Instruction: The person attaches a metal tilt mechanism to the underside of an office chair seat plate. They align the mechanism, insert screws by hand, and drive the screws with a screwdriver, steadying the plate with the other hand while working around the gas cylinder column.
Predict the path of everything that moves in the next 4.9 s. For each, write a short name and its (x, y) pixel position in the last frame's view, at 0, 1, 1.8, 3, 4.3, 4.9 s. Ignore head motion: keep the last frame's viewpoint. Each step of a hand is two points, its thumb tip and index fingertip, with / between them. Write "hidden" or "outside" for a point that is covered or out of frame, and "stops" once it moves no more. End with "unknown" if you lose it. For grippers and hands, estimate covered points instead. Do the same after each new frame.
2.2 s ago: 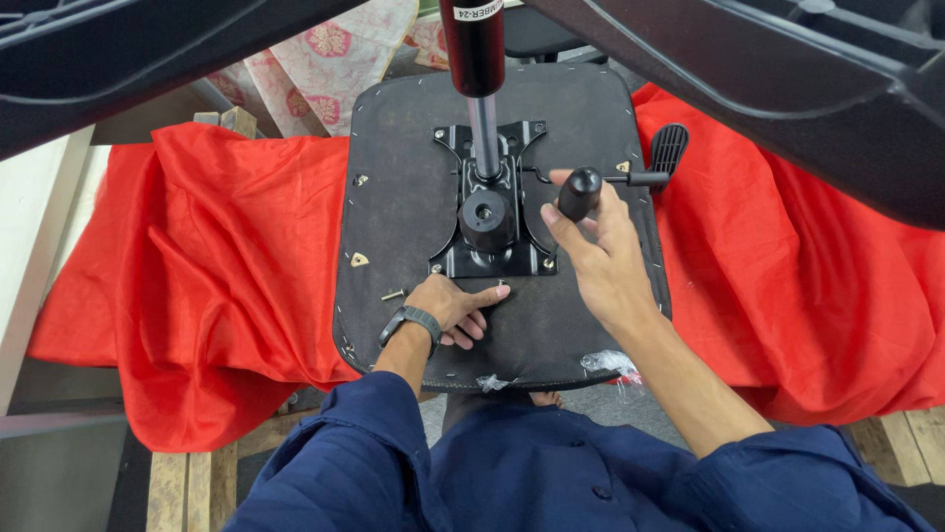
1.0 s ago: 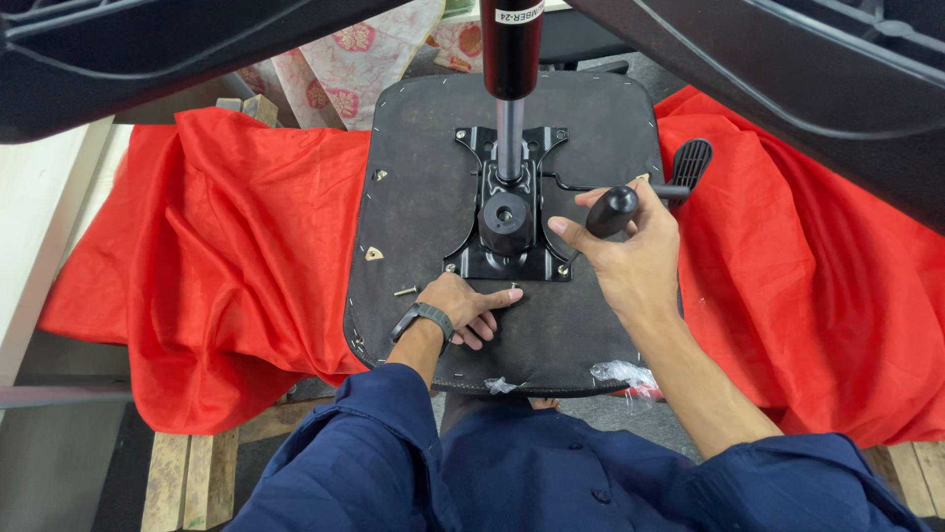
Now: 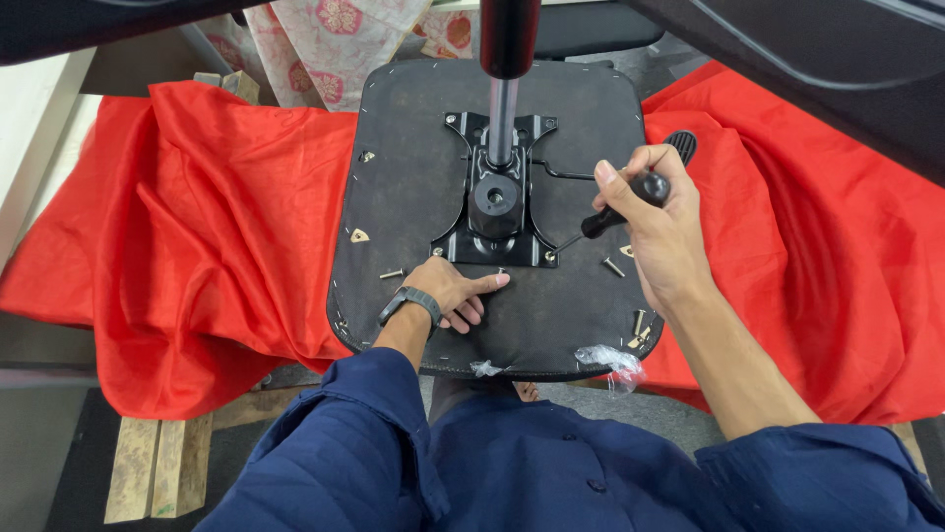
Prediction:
black-handled screwdriver: (613, 211) (601, 197) (599, 207) (592, 197) (599, 211) (590, 194)
right hand: (606, 170)/(631, 170) (607, 175)/(611, 150) (589, 172)/(614, 163) (576, 172)/(583, 163) (576, 166)/(607, 184) (573, 171)/(578, 149)

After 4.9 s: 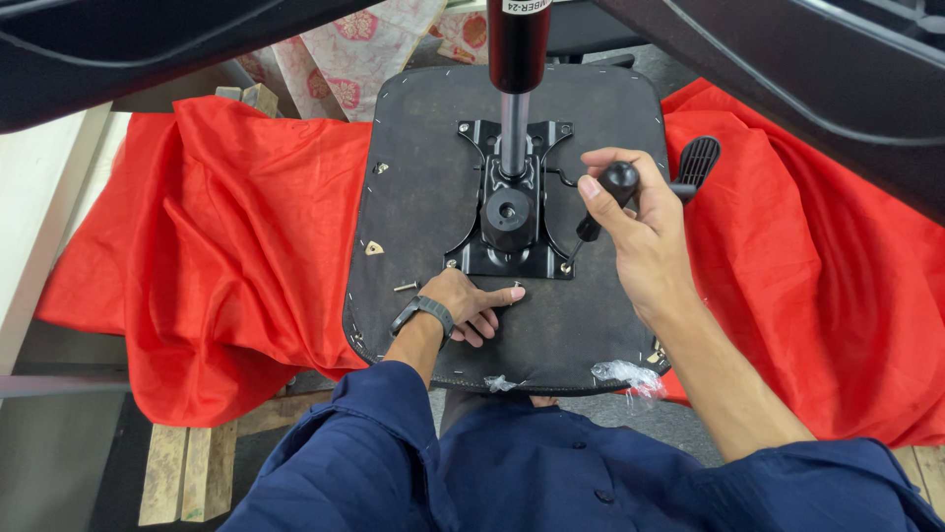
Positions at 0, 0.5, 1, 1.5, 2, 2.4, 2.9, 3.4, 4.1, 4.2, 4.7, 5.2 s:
black-handled screwdriver: (600, 211) (610, 223) (598, 200) (608, 222) (605, 220) (613, 241) (603, 219) (596, 231) (596, 221) (594, 222) (606, 250) (594, 220)
right hand: (582, 188)/(587, 165) (576, 192)/(606, 194) (580, 185)/(581, 161) (574, 197)/(617, 193) (590, 200)/(601, 179) (579, 208)/(609, 218) (601, 195)/(609, 172) (568, 206)/(612, 198) (586, 200)/(592, 179) (577, 203)/(589, 184) (584, 202)/(623, 206) (586, 201)/(593, 170)

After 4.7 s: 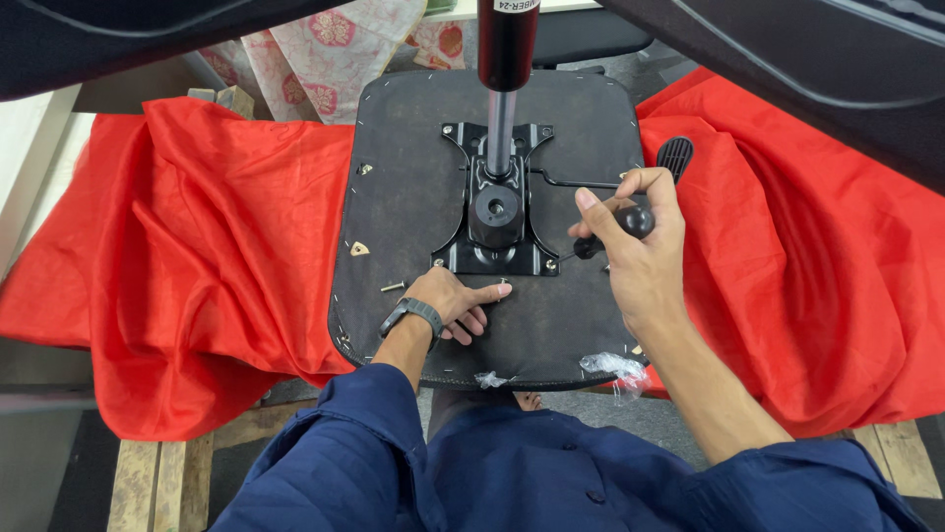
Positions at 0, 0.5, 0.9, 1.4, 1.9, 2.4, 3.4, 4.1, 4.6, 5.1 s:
black-handled screwdriver: (602, 238) (590, 210) (598, 212) (597, 204) (609, 232) (593, 213) (576, 212) (605, 216) (607, 228) (619, 220)
right hand: (581, 192)/(618, 196) (582, 191)/(587, 161) (573, 186)/(587, 175) (593, 182)/(597, 152) (591, 188)/(630, 196) (582, 189)/(589, 172) (559, 197)/(574, 181) (622, 180)/(613, 179) (586, 191)/(621, 199) (614, 167)/(625, 191)

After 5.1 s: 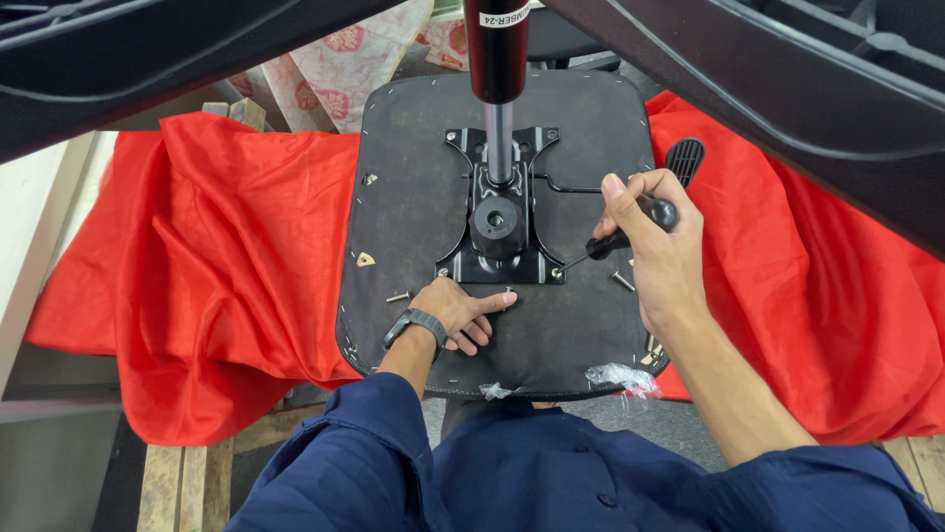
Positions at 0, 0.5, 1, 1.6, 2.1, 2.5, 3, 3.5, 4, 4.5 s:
black-handled screwdriver: (616, 235) (590, 223) (590, 239) (591, 226) (597, 243) (583, 229) (586, 238) (592, 223) (596, 226) (598, 230)
right hand: (610, 181)/(622, 204) (595, 194)/(588, 182) (561, 220)/(605, 214) (582, 205)/(594, 179) (569, 209)/(613, 212) (568, 210)/(583, 190) (549, 226)/(592, 216) (592, 194)/(600, 179) (567, 212)/(606, 194) (600, 192)/(614, 184)

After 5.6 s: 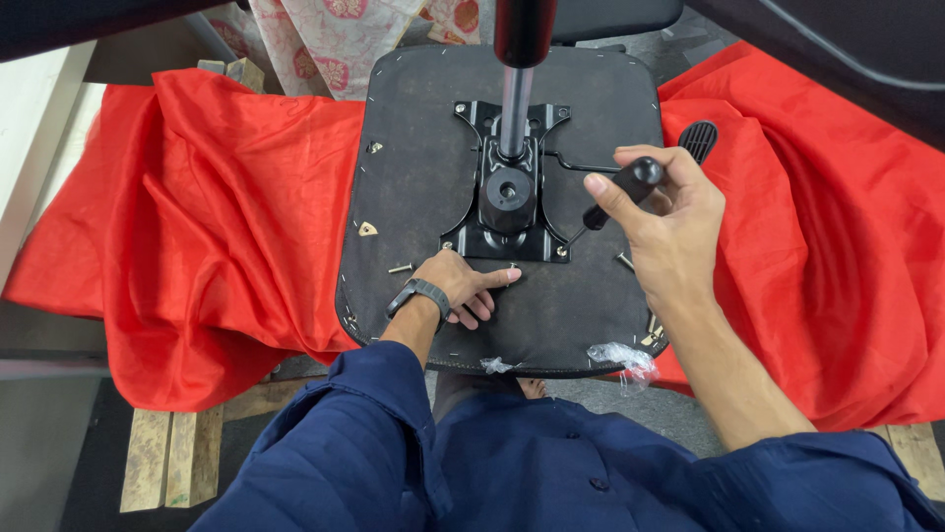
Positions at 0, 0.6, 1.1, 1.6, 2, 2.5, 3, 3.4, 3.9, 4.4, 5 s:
black-handled screwdriver: (611, 202) (610, 197) (618, 221) (589, 202) (609, 222) (600, 199) (617, 213) (600, 190) (615, 207) (605, 192) (607, 217)
right hand: (593, 184)/(621, 164) (602, 178)/(613, 155) (588, 182)/(630, 190) (563, 199)/(583, 177) (580, 181)/(615, 193) (578, 194)/(588, 163) (582, 180)/(618, 185) (581, 183)/(591, 146) (575, 174)/(606, 172) (587, 186)/(598, 148) (572, 186)/(615, 183)

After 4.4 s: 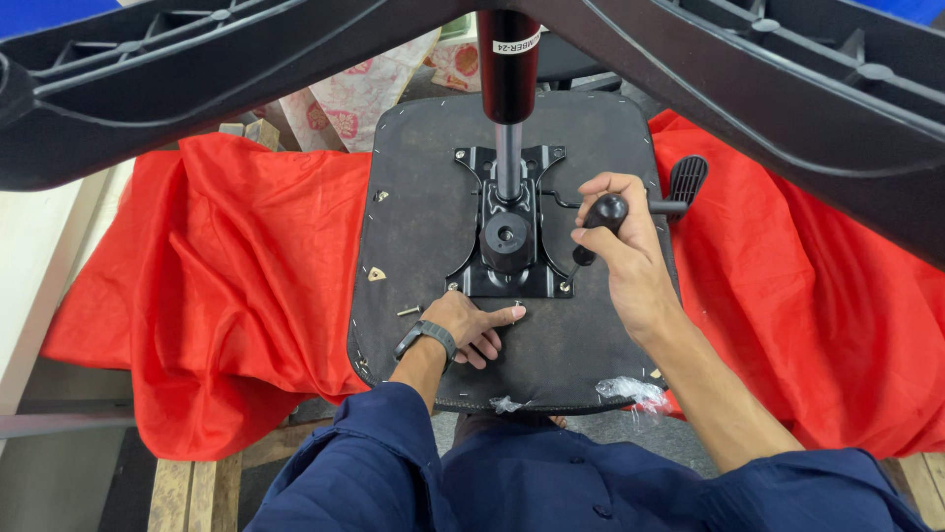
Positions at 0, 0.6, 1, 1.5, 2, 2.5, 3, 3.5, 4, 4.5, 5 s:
black-handled screwdriver: (595, 233) (599, 257) (591, 250) (587, 241) (595, 259) (601, 244) (606, 258) (599, 244) (612, 257) (603, 242) (584, 249)
left hand: (525, 311)/(491, 345) (524, 312)/(491, 346) (522, 311)/(491, 346) (522, 313)/(491, 347) (523, 315)/(490, 348) (522, 314)/(491, 348) (517, 294)/(494, 346) stops
right hand: (577, 229)/(586, 193) (563, 229)/(604, 225) (564, 232)/(582, 218) (559, 237)/(574, 211) (561, 240)/(609, 230) (587, 228)/(604, 196) (572, 235)/(614, 232) (579, 247)/(587, 210) (567, 246)/(602, 243) (584, 244)/(597, 212) (549, 252)/(579, 229)

